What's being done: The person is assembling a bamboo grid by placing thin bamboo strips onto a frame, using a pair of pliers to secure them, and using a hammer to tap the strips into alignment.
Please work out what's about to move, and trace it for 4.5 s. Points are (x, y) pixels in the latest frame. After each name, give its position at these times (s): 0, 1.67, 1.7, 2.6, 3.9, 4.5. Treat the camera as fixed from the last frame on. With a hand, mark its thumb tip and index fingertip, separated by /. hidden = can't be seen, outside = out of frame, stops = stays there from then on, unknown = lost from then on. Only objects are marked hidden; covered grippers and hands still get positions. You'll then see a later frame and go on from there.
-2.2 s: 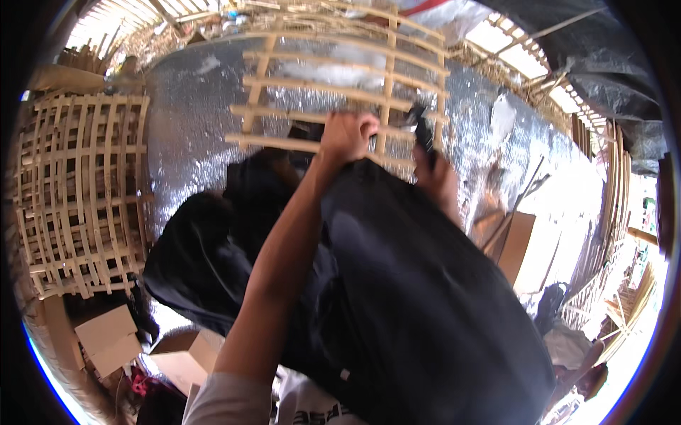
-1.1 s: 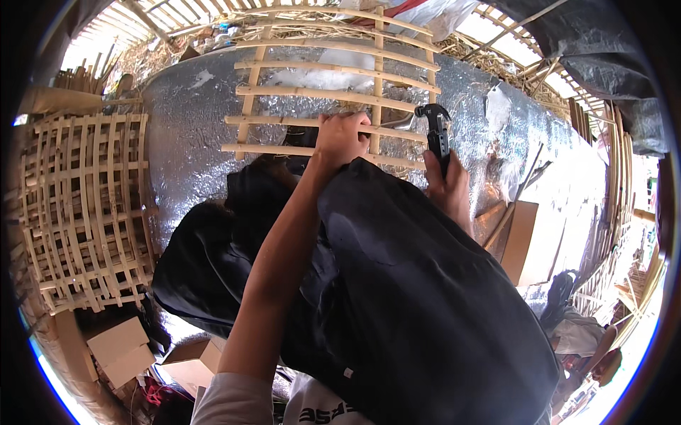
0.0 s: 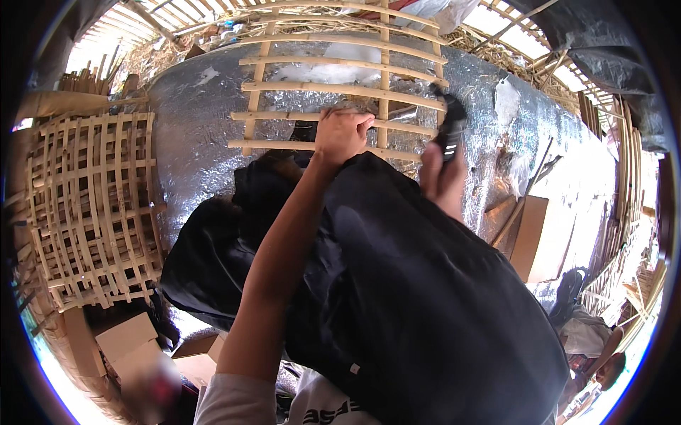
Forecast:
black claw hammer: (451, 125) (480, 117) (490, 132) (420, 113) (404, 129) (470, 170)
bamboo grid frame: (343, 89) (331, 89) (333, 88) (327, 90) (341, 88) (340, 86)
left hand: (367, 123)/(367, 118) (360, 119)/(360, 121) (366, 118)/(367, 120) (359, 117)/(352, 123) stops
right hand: (415, 146)/(423, 144) (463, 125)/(456, 138) (466, 134)/(457, 143) (433, 123)/(435, 129) (412, 134)/(416, 137) (456, 180)/(464, 185)

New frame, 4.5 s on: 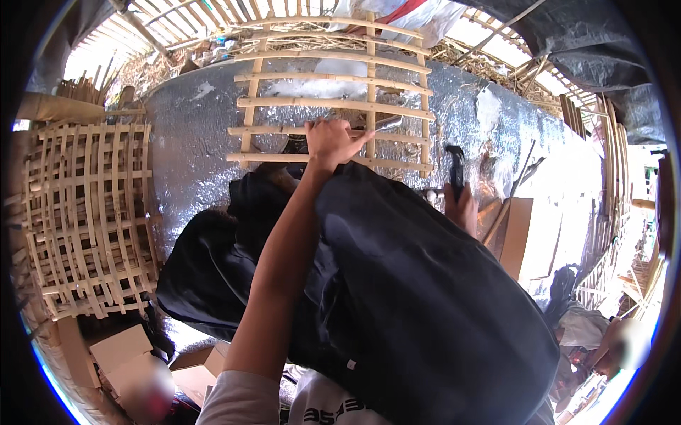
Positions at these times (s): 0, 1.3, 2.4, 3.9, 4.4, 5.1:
black claw hammer: (458, 172) (464, 204) stops
thin bamboo strip: (514, 191) (507, 209) (519, 113) (372, 12) (369, 67) (390, 73)
thin bamboo strip: hidden hidden (543, 182) (543, 182) (543, 182) (521, 191)
left hand: (367, 134)/(346, 137) (191, 193)/(188, 193) (208, 204)/(207, 207) (214, 202)/(210, 206) (253, 182)/(249, 179) (331, 165)/(331, 162)
right hand: (446, 187)/(454, 192) (475, 188)/(483, 183) (466, 162)/(464, 155) (345, 81)/(340, 74) (333, 140)/(330, 133) (478, 211)/(484, 216)

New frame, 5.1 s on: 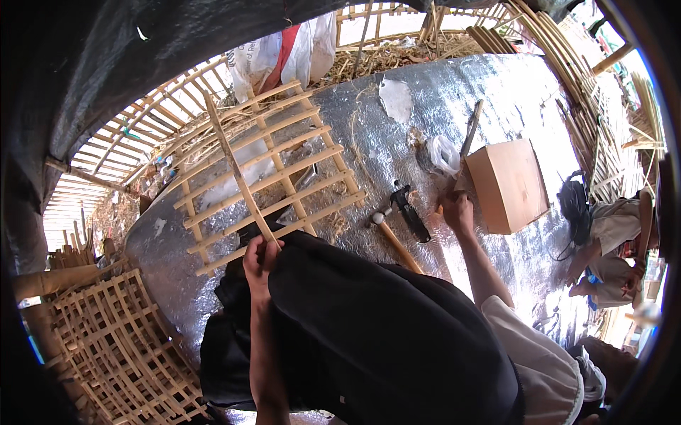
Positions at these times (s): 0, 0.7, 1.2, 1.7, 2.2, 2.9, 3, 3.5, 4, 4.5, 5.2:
bamboo grid frame: (264, 178) (264, 178) (264, 178) (264, 178) (264, 178) (264, 178) (253, 176) (250, 174) (216, 171) (251, 186) (254, 187)
thin bamboo strip: (236, 172) (198, 173) (166, 182) (190, 178) (197, 193) (134, 253) (131, 258) (177, 288) (183, 211) (226, 199) (232, 208)
thin bamboo strip: (466, 154) (193, 64) (116, 321) (152, 264) (189, 159) (422, 173) stops
left hand: (273, 242)/(274, 239) (258, 258)/(253, 246) (257, 247)/(251, 232) (280, 250)/(275, 237) (262, 244)/(260, 240) (213, 284)/(213, 281) (210, 298)/(212, 295) (223, 324)/(228, 318) (225, 272)/(231, 267) (246, 255)/(254, 244) (251, 260)/(262, 253)
right hand: (444, 193)/(453, 193) (339, 175)/(328, 148) (283, 267)/(260, 243) (301, 268)/(281, 250) (319, 205)/(302, 179) (327, 193)/(328, 174) (310, 192)/(313, 173) (291, 179)/(301, 173) (281, 180)/(289, 172) (303, 201)/(310, 192) (306, 201)/(314, 191)

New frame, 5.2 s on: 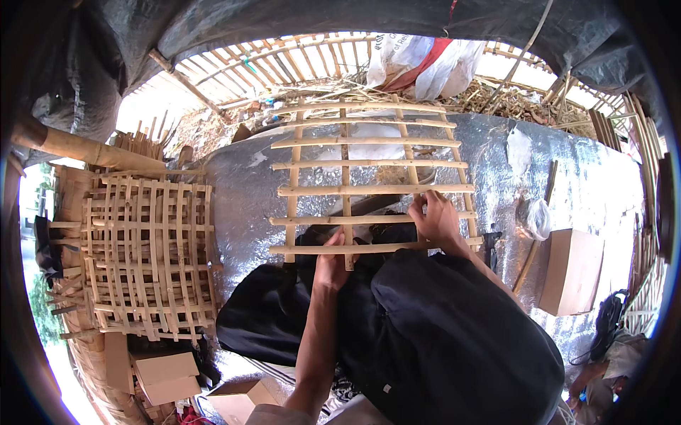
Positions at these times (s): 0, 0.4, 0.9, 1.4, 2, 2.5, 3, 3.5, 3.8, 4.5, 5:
bamboo grid frame: (372, 170) (373, 172) (375, 173) (383, 165) (407, 164) (408, 167) (402, 165) (410, 164) stops
thin bamboo strip: (346, 178) (344, 178) (349, 178) (355, 168) (383, 167) (378, 166) (374, 164) (381, 161) (381, 166) (382, 166) (389, 166)
dark machete blade: (372, 204) (372, 204) (372, 204) (372, 204) (372, 204) (372, 204) (372, 204) (387, 223) (384, 230) (369, 221) (374, 226)
left hand: (340, 233)/(353, 231) (343, 256)/(352, 227) (355, 239)/(355, 229) (362, 233)/(360, 216) (382, 226)/(384, 215) (375, 222)/(376, 212) (371, 217)/(373, 205) (377, 214)/(380, 208) (379, 217)/(378, 212) (383, 223)/(383, 217) (384, 222)/(388, 217)
right hand: (415, 205)/(424, 200) (414, 205)/(426, 201) (411, 205)/(425, 201) (421, 197)/(434, 192) (439, 199)/(447, 199) (418, 234)/(424, 224) (406, 208)/(412, 187) (400, 238)/(405, 215) (399, 260)/(398, 239) (395, 257)/(395, 239) (413, 225)/(416, 210)

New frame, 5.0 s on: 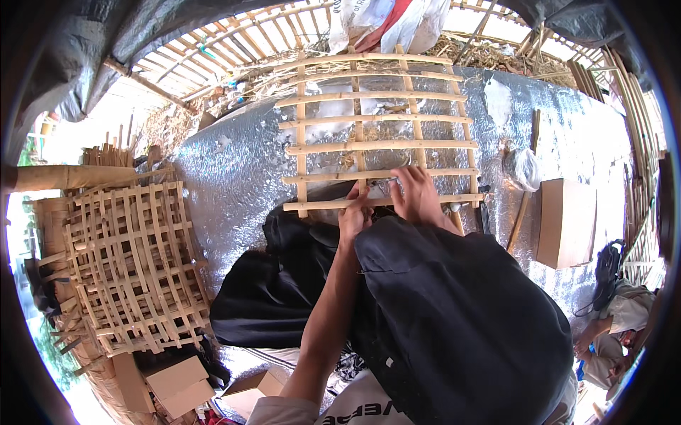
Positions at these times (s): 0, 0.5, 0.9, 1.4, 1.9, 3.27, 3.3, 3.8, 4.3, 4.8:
left hand: (362, 188)/(366, 183) (359, 185)/(358, 181) (362, 174)/(358, 178) (362, 170)/(357, 171) (365, 178)/(362, 189) (366, 200)/(362, 203) (367, 200)/(362, 203) (369, 201)/(364, 200) (368, 198)/(370, 207) (366, 200)/(366, 207)
right hand: (392, 188)/(393, 172) (395, 183)/(391, 169) (396, 189)/(398, 165) (380, 239)/(384, 210) (391, 243)/(391, 220) (383, 165)/(385, 155) (381, 159)/(386, 152) (361, 134)/(367, 140) (368, 148)/(372, 142) (389, 204)/(382, 187)

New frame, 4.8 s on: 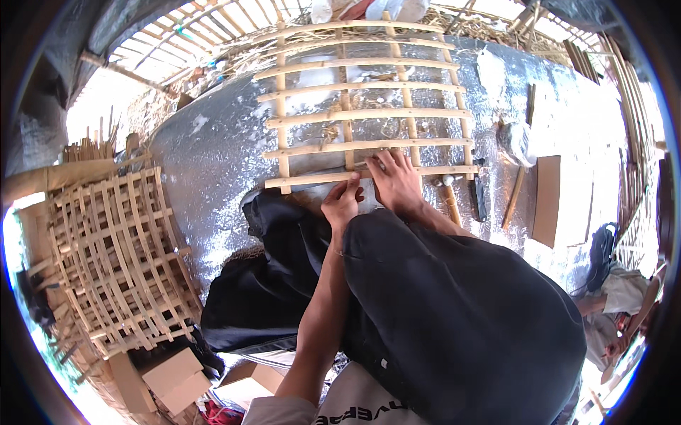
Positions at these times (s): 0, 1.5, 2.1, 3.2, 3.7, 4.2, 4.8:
left hand: (354, 174)/(354, 181) (357, 191)/(355, 188) (350, 191)/(352, 187) (357, 199)/(357, 193) (354, 197)/(354, 189) (354, 192)/(361, 189) (350, 191)/(355, 188)
right hand: (379, 178)/(371, 160) (358, 174)/(361, 165) (359, 172)/(361, 162) (372, 180)/(365, 167) (369, 183)/(363, 169) (365, 206)/(362, 175) (371, 187)/(362, 168)

